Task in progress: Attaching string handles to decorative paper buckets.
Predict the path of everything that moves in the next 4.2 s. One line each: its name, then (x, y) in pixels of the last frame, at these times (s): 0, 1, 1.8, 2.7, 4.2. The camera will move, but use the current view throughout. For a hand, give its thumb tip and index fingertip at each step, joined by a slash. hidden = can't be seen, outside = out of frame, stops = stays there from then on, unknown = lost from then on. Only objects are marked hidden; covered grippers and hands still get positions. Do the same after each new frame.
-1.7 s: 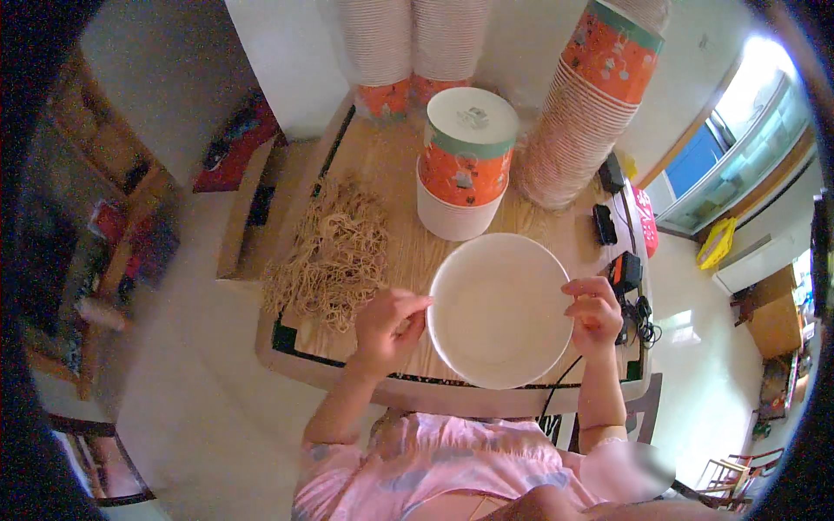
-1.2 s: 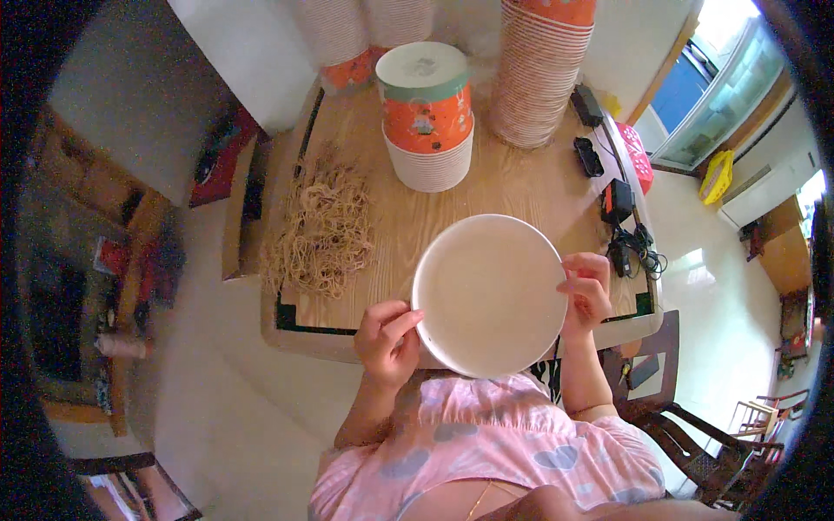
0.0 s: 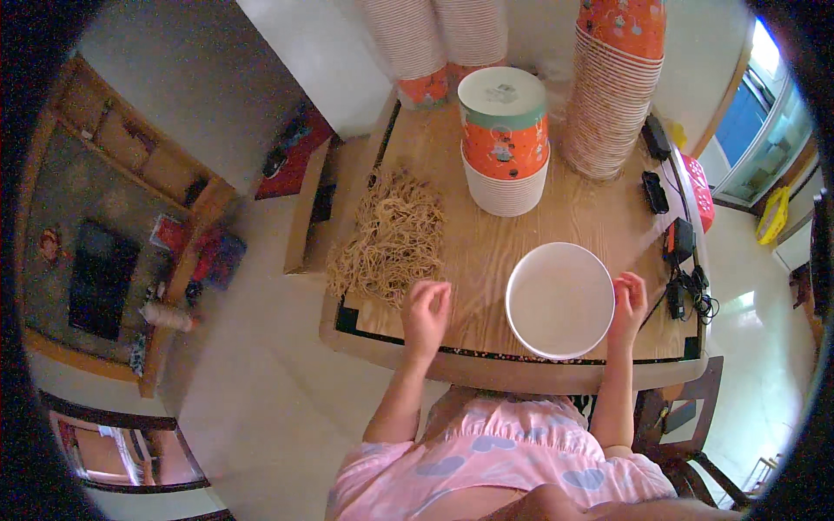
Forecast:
orange paper bucket with white interior: (560, 300) (554, 293) (535, 317) (533, 314) (533, 321)
piece of tan twine: hidden (377, 111) (580, 285) (570, 282) (559, 291)
left hand: (447, 292)/(444, 290) (302, 16)/(318, 16) (569, 278)/(565, 276) (558, 286)/(555, 279) (564, 276)/(561, 258)
right hand: (620, 283)/(621, 277) (592, 292)/(592, 287) (588, 307)/(596, 294) (580, 287)/(583, 289) (561, 302)/(572, 285)

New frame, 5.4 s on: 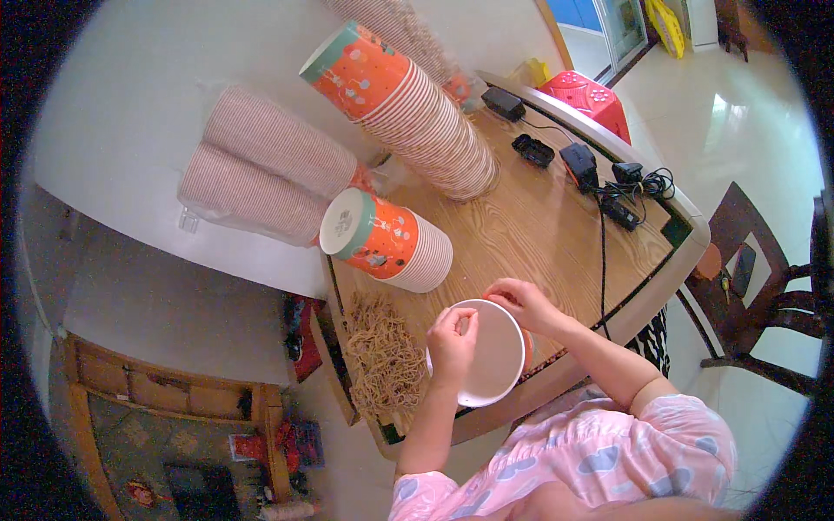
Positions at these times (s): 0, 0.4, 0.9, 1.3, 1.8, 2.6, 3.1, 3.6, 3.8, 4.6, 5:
orange paper bucket with white interior: (485, 353) (483, 353) (482, 354) (484, 353) (454, 306) (467, 299) stops
piece of tan twine: (477, 310) (477, 309) (478, 308) (480, 303) (493, 325) (497, 347) (493, 353) (490, 349) stops
left hand: (473, 317)/(471, 315) (473, 315)/(468, 314) (474, 315)/(470, 316) (477, 313)/(472, 314) (492, 331)/(481, 327) (492, 347)/(500, 343) (495, 350)/(500, 345) (486, 354)/(490, 356) (502, 358)/(495, 359) (489, 353)/(491, 349) (498, 352)/(495, 349)
right hand: (492, 297)/(489, 297) (489, 299)/(485, 301) (487, 300)/(483, 303) (483, 300)/(483, 303) (495, 325)/(497, 321) (507, 350)/(509, 350) (509, 353)/(514, 346) (504, 348)/(508, 352) (504, 349)/(509, 349) (506, 346)/(510, 340) (507, 353)/(506, 344)

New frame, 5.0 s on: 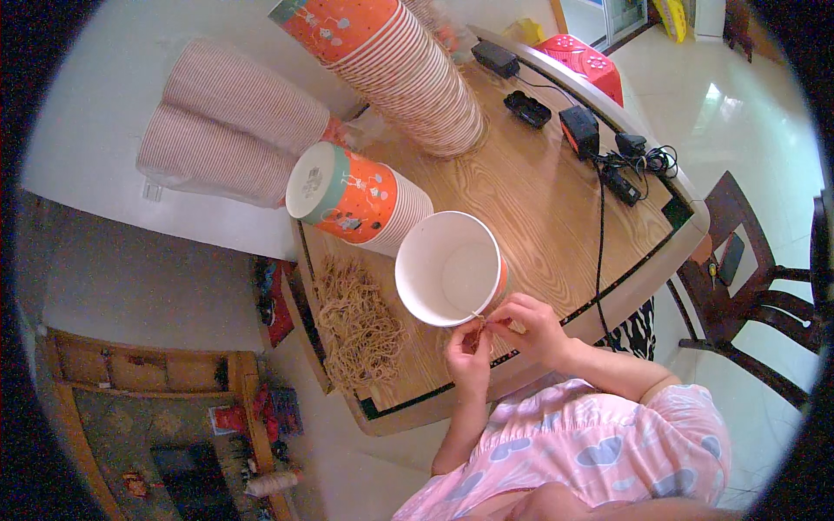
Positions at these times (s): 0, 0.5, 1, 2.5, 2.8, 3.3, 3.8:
left hand: (485, 326)/(482, 323) (483, 328)/(481, 324) (482, 327)/(480, 323) (493, 330)/(488, 329) (495, 331)/(493, 331) (500, 342)/(498, 339) (474, 332)/(470, 326)

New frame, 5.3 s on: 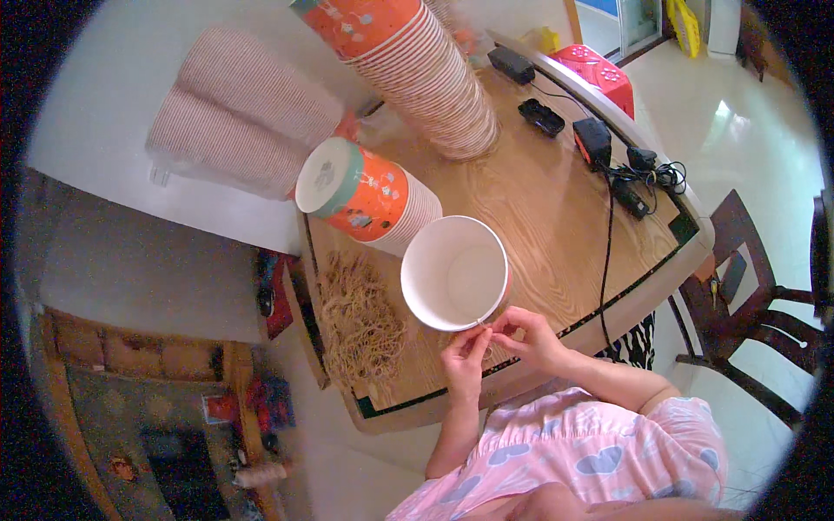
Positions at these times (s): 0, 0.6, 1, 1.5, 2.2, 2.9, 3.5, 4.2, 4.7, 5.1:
left hand: (487, 332)/(485, 326) (490, 333)/(488, 325) (476, 327)/(481, 323) (475, 325)/(478, 323) (479, 324)/(476, 326) (475, 327)/(473, 325) (486, 332)/(485, 328) (484, 340)/(482, 337) (480, 326)/(478, 324) (462, 324)/(463, 316)
right hand: (496, 338)/(499, 333) (499, 333)/(499, 329) (499, 342)/(500, 340) (502, 347)/(504, 346) (492, 339)/(493, 331) (495, 337)/(494, 333) (506, 344)/(507, 344) (500, 343)/(500, 341) (501, 348)/(502, 344) (504, 362)/(504, 358)

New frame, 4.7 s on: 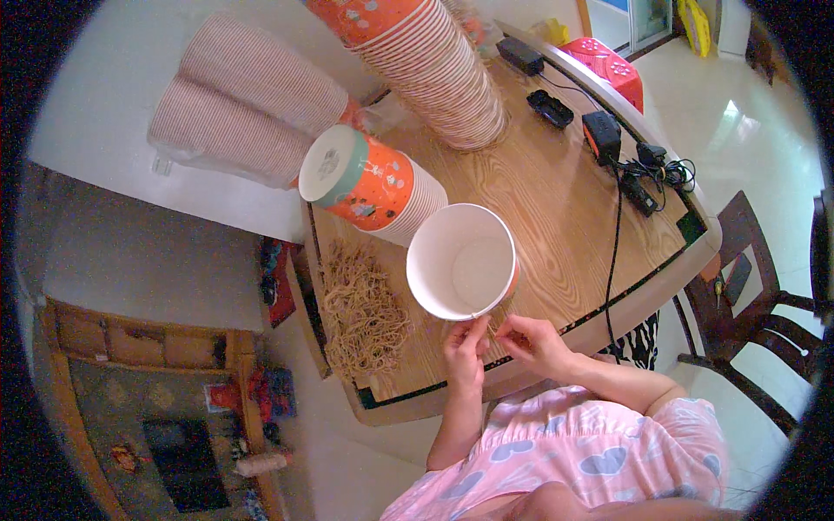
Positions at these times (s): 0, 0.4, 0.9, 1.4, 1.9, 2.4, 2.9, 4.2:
orange paper bucket with white interior: (463, 262) (464, 253) (465, 252) (467, 252) (466, 261) (462, 266) (455, 266) (477, 307)
piece of tan twine: (491, 330) (489, 332) (485, 331) (488, 322) (480, 311) (491, 309) (488, 307) (540, 292)
left hand: (482, 320)/(481, 317) (464, 318)/(465, 310) (466, 316)/(464, 313) (459, 318)/(450, 311) (471, 316)/(467, 310) (482, 316)/(482, 302) (488, 312)/(484, 302) (429, 318)/(423, 318)
right hand: (504, 342)/(504, 339) (506, 357)/(507, 353) (502, 350)/(505, 347) (506, 341)/(506, 335) (494, 317)/(493, 315) (497, 314)/(500, 313) (494, 310)/(497, 307) (596, 286)/(592, 308)

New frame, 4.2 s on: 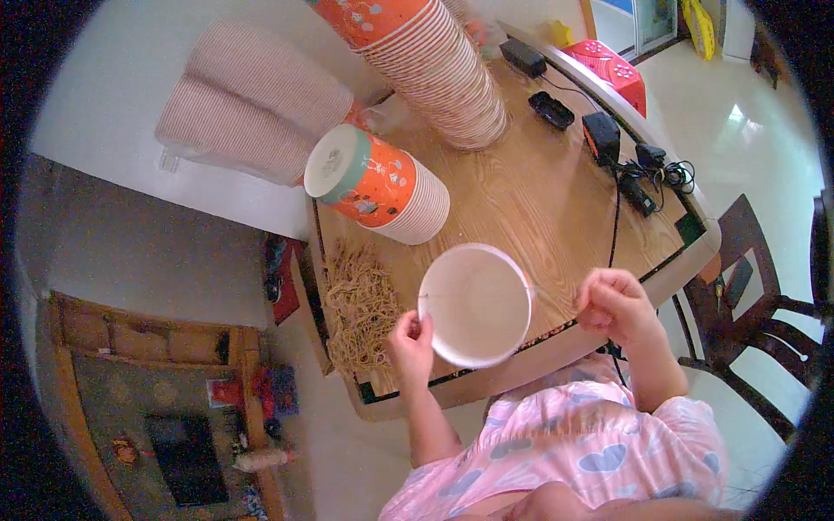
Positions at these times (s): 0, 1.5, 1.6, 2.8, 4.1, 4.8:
orange paper bucket with white interior: (474, 305) (444, 296) (444, 296) (444, 296) (444, 296) (471, 311)
piece of tan twine: (534, 289) (481, 256) (477, 256) (482, 285) (483, 281) (503, 269)
left hand: (428, 315)/(422, 315) (463, 364)/(463, 368) (464, 365)/(463, 368) (488, 355)/(475, 366) (478, 356)/(469, 352) (494, 371)/(493, 368)
right hand: (589, 284)/(585, 305) (515, 266)/(518, 260) (516, 265)/(518, 259) (494, 363)/(494, 360) (491, 351)/(490, 349) (510, 351)/(511, 343)

